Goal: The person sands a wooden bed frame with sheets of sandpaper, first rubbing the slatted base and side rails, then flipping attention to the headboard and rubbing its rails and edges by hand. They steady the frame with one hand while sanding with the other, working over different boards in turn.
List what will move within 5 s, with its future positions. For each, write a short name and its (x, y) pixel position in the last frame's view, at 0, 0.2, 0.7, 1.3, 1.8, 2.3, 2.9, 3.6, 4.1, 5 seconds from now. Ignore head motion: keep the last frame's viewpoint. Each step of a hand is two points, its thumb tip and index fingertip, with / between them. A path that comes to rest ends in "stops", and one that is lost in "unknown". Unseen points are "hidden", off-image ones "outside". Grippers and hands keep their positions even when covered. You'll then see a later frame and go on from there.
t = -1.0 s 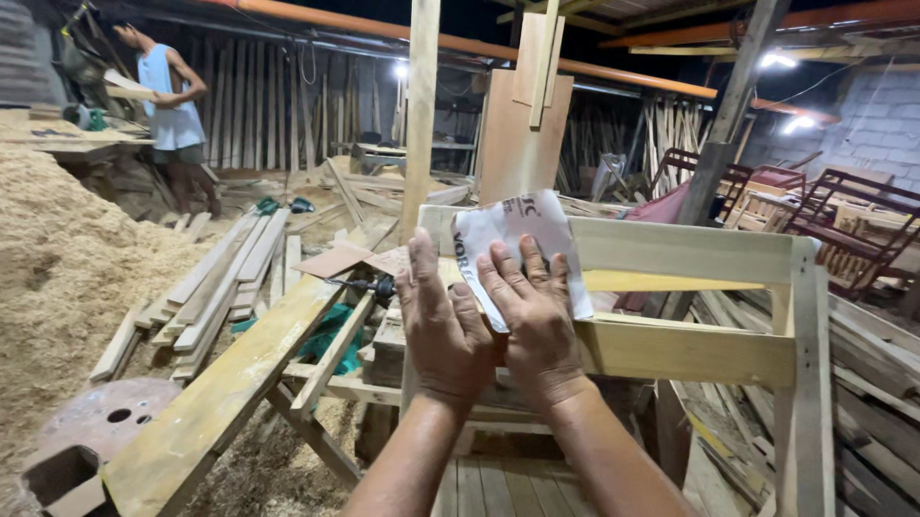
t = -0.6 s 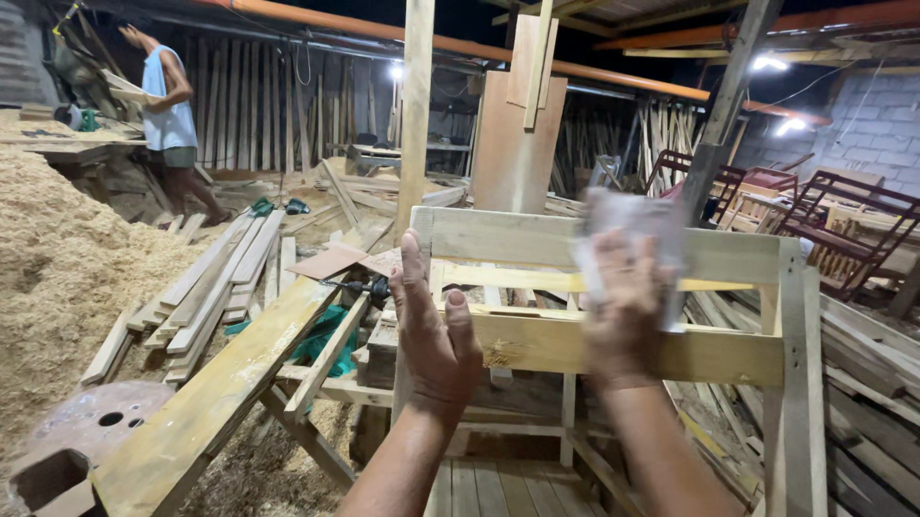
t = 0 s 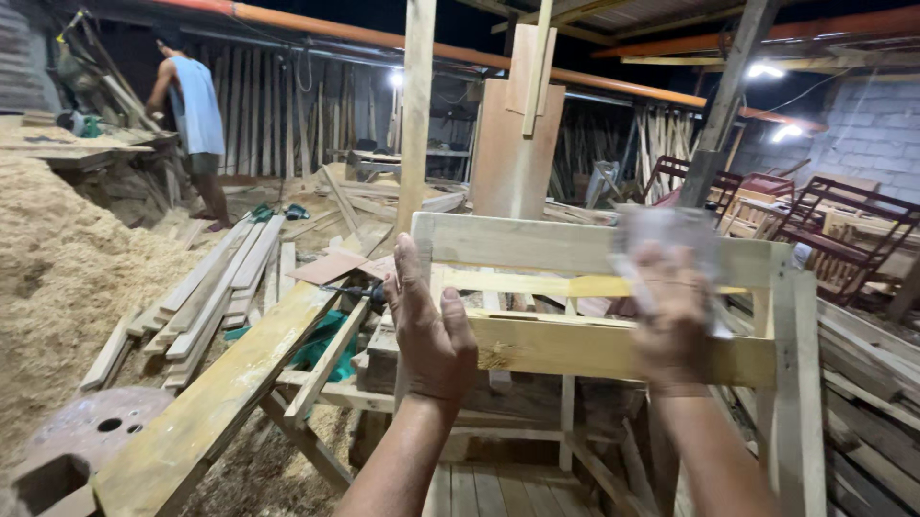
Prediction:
sheet of sandpaper: (668, 267) (691, 269) (750, 274) (675, 276) (673, 275) (650, 275) (688, 277) (557, 283) (545, 282) (549, 278)
left hand: (451, 291)/(401, 240) (481, 281)/(431, 228) (526, 297)/(496, 228) (529, 292)/(493, 224) (524, 296)/(490, 229) (517, 296)/(485, 230) (515, 289)/(486, 228) (495, 285)/(481, 240) (494, 285)/(465, 234) (480, 293)/(451, 237)
right hand: (657, 296)/(628, 253) (659, 285)/(643, 246) (707, 274)/(707, 240) (662, 309)/(650, 263) (655, 297)/(641, 266) (630, 295)/(612, 263) (654, 296)/(656, 255) (543, 318)/(533, 282) (525, 323)/(511, 285) (522, 308)/(518, 287)

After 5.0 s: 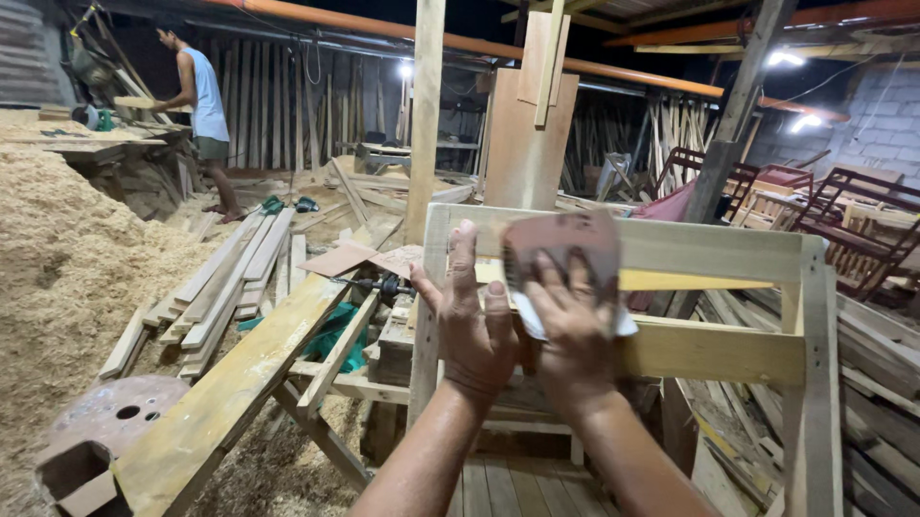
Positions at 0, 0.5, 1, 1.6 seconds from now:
sheet of sandpaper: (565, 270) (553, 270) (554, 268) (707, 279)
left hand: (495, 285)/(466, 228) (495, 285)/(465, 227) (489, 292)/(446, 230) (488, 285)/(433, 226)
right hand: (537, 301)/(532, 279) (521, 296)/(517, 276) (523, 292)/(507, 267) (673, 318)/(662, 277)

